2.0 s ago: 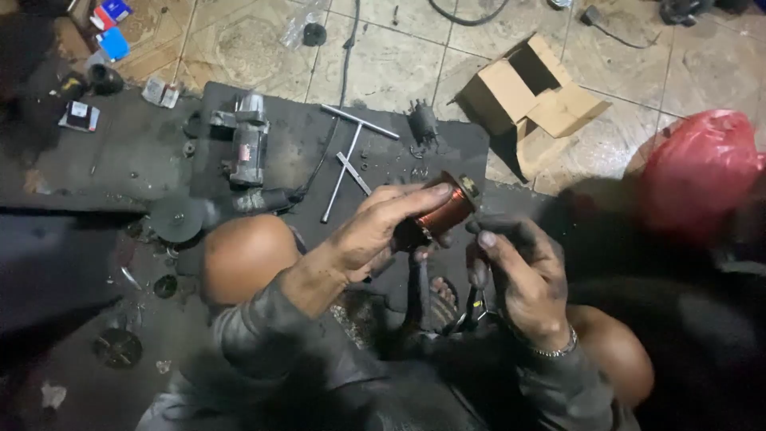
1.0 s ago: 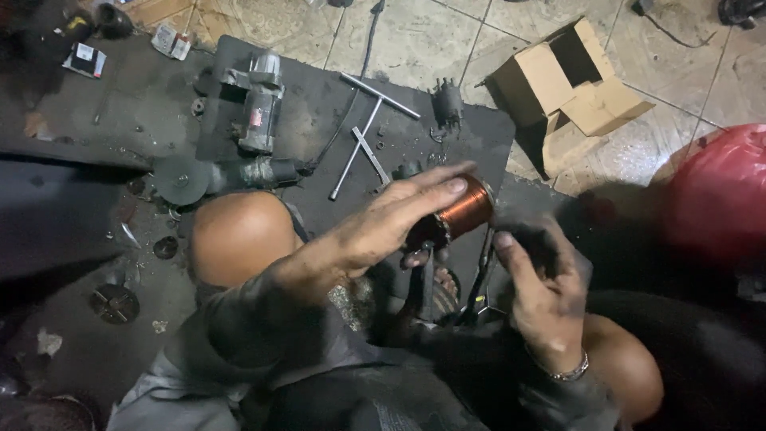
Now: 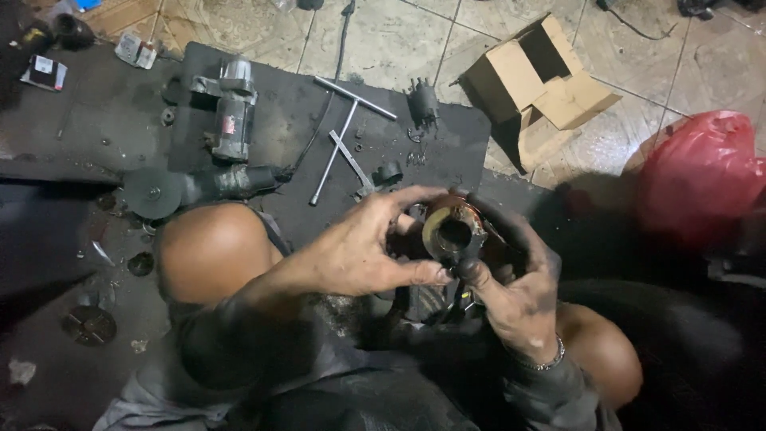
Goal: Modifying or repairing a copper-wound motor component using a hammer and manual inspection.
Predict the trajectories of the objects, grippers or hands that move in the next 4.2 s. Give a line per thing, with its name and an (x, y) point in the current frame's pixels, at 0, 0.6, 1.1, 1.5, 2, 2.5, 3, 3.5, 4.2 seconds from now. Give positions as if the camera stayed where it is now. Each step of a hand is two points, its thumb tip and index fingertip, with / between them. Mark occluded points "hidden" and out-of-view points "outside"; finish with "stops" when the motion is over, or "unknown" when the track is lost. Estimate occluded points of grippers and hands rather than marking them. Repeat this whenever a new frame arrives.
copper-wound solenoid coil: (456, 232) (455, 235) (457, 232) (452, 222) (428, 229) (434, 222) (444, 239) (446, 244) (396, 178)
left hand: (448, 281)/(463, 197) (447, 282)/(462, 200) (451, 280)/(460, 206) (445, 238)/(450, 232) (435, 213)/(437, 200) (424, 192)/(438, 197) (435, 233)/(434, 209) (446, 241)/(429, 223) (393, 182)/(382, 149)
right hand: (463, 260)/(475, 206) (466, 262)/(477, 214) (471, 256)/(478, 209) (476, 251)/(483, 212) (470, 242)/(457, 219) (410, 260)/(467, 205) (438, 264)/(462, 221) (428, 269)/(462, 221) (467, 256)/(452, 261)

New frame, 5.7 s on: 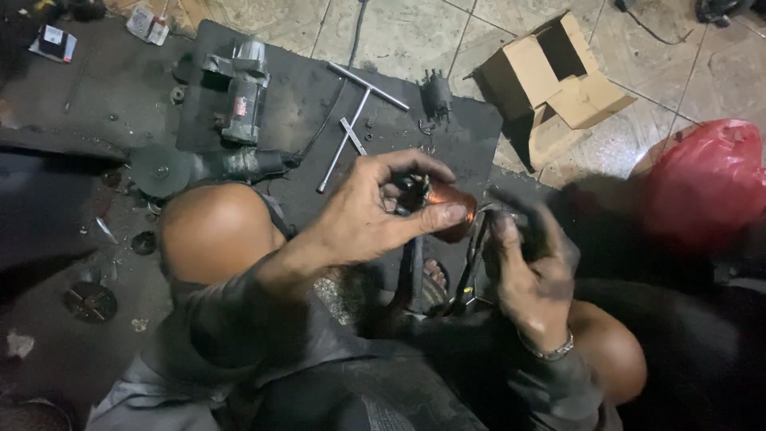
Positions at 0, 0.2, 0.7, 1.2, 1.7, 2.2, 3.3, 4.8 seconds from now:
copper-wound solenoid coil: (449, 212) (456, 214) (453, 203) (470, 229) (470, 240) (471, 233) (464, 243) (470, 238)
left hand: (451, 216)/(453, 181) (453, 212)/(456, 187) (445, 201)/(449, 177) (461, 228)/(467, 206) (456, 251)/(469, 211) (459, 227)/(466, 204) (464, 227)/(458, 204) (459, 222)/(463, 204)
right hand: (508, 221)/(514, 198) (483, 231)/(471, 209) (442, 242)/(518, 191) (453, 253)/(487, 203) (501, 236)/(468, 222) (458, 256)/(487, 211) (498, 249)/(486, 224) (509, 234)/(473, 212)

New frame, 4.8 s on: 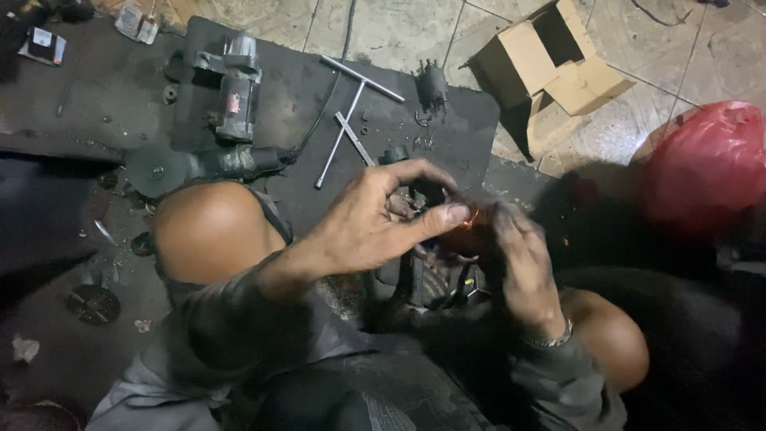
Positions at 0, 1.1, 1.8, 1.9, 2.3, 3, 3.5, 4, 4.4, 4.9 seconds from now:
copper-wound solenoid coil: (468, 230) (473, 241) (479, 237) (478, 236) (480, 234) (472, 247) (482, 242) (476, 237) (474, 229) (470, 228)
left hand: (455, 214)/(460, 196) (440, 265)/(455, 199) (441, 267)/(466, 201) (446, 275)/(472, 201) (439, 263)/(474, 201) (441, 275)/(475, 213) (434, 266)/(467, 208) (437, 268)/(457, 195) (442, 253)/(452, 188) (442, 237)/(447, 197)
right hand: (507, 225)/(471, 204) (441, 268)/(471, 200) (488, 238)/(474, 213) (493, 245)/(473, 214) (479, 243)/(478, 197) (487, 240)/(463, 227) (464, 264)/(468, 196) (470, 264)/(474, 209) (469, 263)/(485, 207) (452, 261)/(489, 203)

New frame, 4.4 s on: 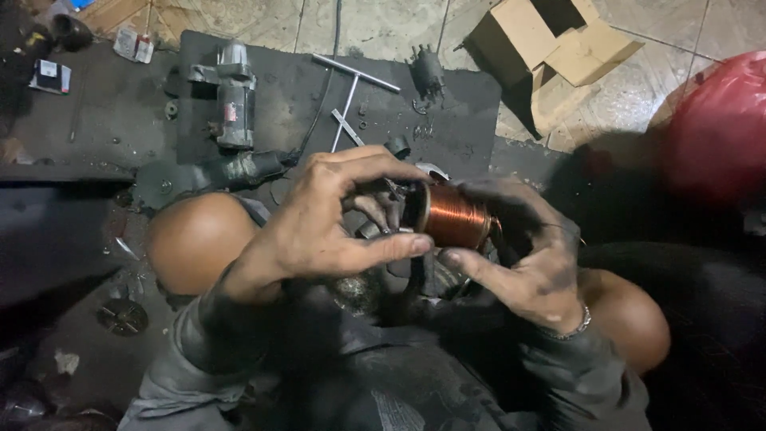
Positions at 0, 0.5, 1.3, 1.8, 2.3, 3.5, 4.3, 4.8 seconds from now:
copper-wound solenoid coil: (455, 218) (452, 216) (422, 188) (403, 172) (436, 213) stops
left hand: (421, 245)/(428, 178) (418, 230)/(425, 187) (389, 190)/(395, 171) (372, 170)/(376, 154) (408, 205)/(408, 191) (418, 204)/(411, 195) stops
right hand: (454, 253)/(467, 193) (439, 252)/(472, 189) (495, 219)/(517, 177) (505, 227)/(508, 235) (435, 246)/(463, 185) (438, 255)/(475, 179) (436, 250)/(465, 189) (460, 241)/(452, 194)

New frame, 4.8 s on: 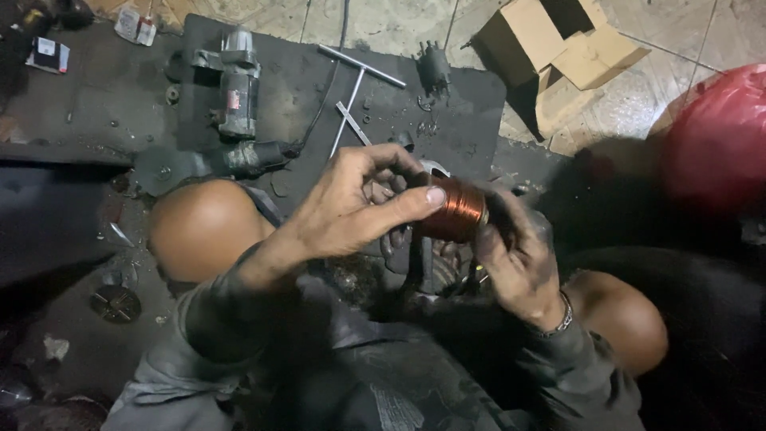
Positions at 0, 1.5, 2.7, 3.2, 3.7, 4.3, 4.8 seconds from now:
left hand: (432, 201)/(425, 189) (438, 199)/(430, 198) (437, 205)/(435, 197) (437, 208)/(432, 201) stops
right hand: (472, 239)/(465, 191) (440, 254)/(473, 174) (445, 257)/(505, 150) (481, 232)/(469, 181) (431, 264)/(467, 175) (463, 240)/(470, 182) (457, 242)/(468, 199)

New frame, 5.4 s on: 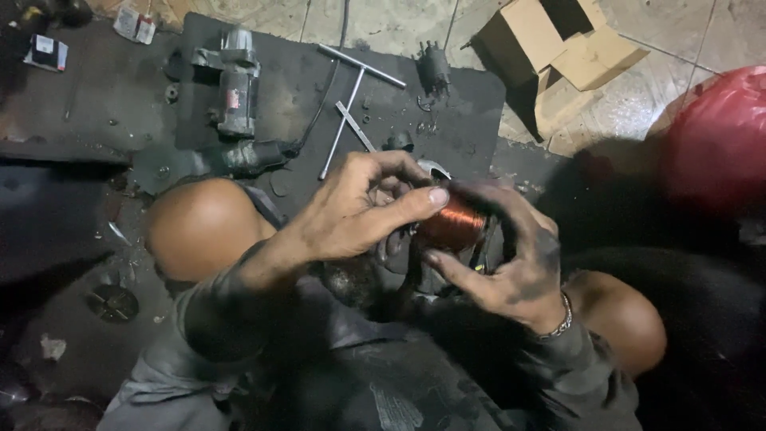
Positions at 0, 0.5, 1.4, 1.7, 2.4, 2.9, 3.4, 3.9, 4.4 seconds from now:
right hand: (438, 251)/(473, 183) (463, 242)/(473, 184) (443, 249)/(471, 187) (467, 236)/(465, 194) (462, 238)/(458, 223) (453, 253)/(479, 182) (430, 260)/(487, 171) (456, 244)/(474, 193) (477, 237)/(485, 193)

